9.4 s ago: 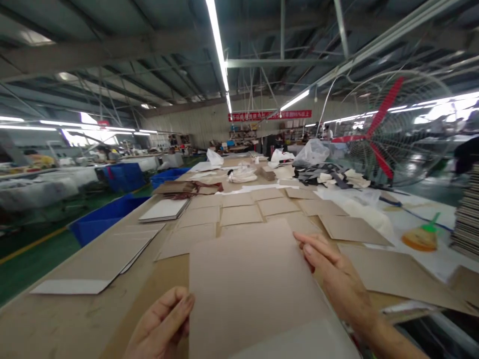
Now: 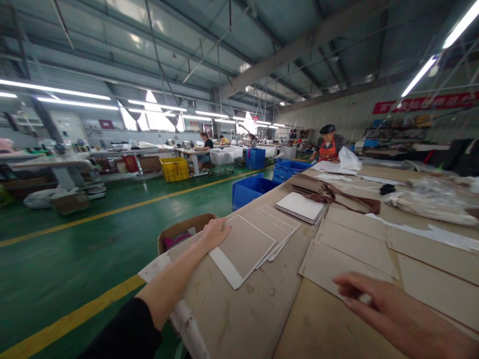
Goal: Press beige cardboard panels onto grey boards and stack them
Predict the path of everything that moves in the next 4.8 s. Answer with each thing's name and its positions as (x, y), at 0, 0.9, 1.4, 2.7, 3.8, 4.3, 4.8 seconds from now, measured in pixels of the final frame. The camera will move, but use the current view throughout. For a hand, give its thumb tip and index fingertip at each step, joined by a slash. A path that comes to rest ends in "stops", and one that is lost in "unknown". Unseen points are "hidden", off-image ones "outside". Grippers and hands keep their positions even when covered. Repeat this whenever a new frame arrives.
beige cardboard panel: (341, 271) (341, 271) (341, 271) (341, 271) (347, 267) (355, 277) hidden
grey board: (238, 253) (237, 256) (237, 257) (235, 244) stops
left hand: (230, 228)/(227, 222) (227, 225)/(224, 224) (226, 224)/(223, 223) (215, 214)/(214, 219) (309, 243)/(305, 243) (319, 254)/(315, 262) outside

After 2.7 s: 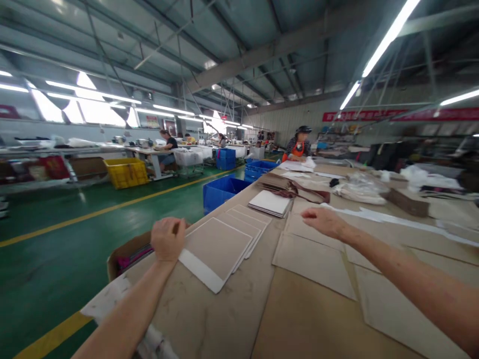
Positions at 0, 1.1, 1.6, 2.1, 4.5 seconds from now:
beige cardboard panel: (313, 262) (311, 251) (317, 257) outside hidden
left hand: (187, 221)/(186, 226) (281, 236)/(278, 237) (290, 244)/(287, 252) (427, 335)/(396, 351) outside

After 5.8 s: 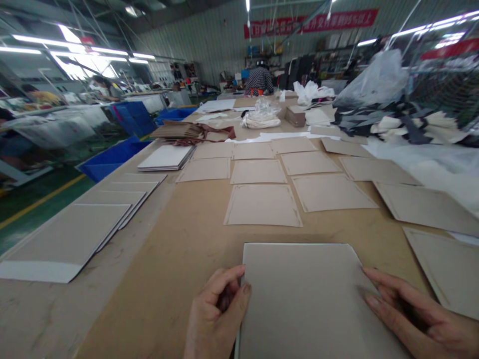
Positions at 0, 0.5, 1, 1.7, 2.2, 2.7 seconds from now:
beige cardboard panel: (305, 302) (300, 300) (300, 302) (303, 310) (317, 312) (315, 309)
grey board: (307, 314) (307, 314) (307, 314) (307, 314) (307, 314) (315, 325)
right hand: (370, 298)/(365, 276) (367, 293)/(357, 276) (366, 291)/(354, 275) (353, 311)/(308, 283) (365, 286)/(341, 271) (349, 253)/(337, 243)

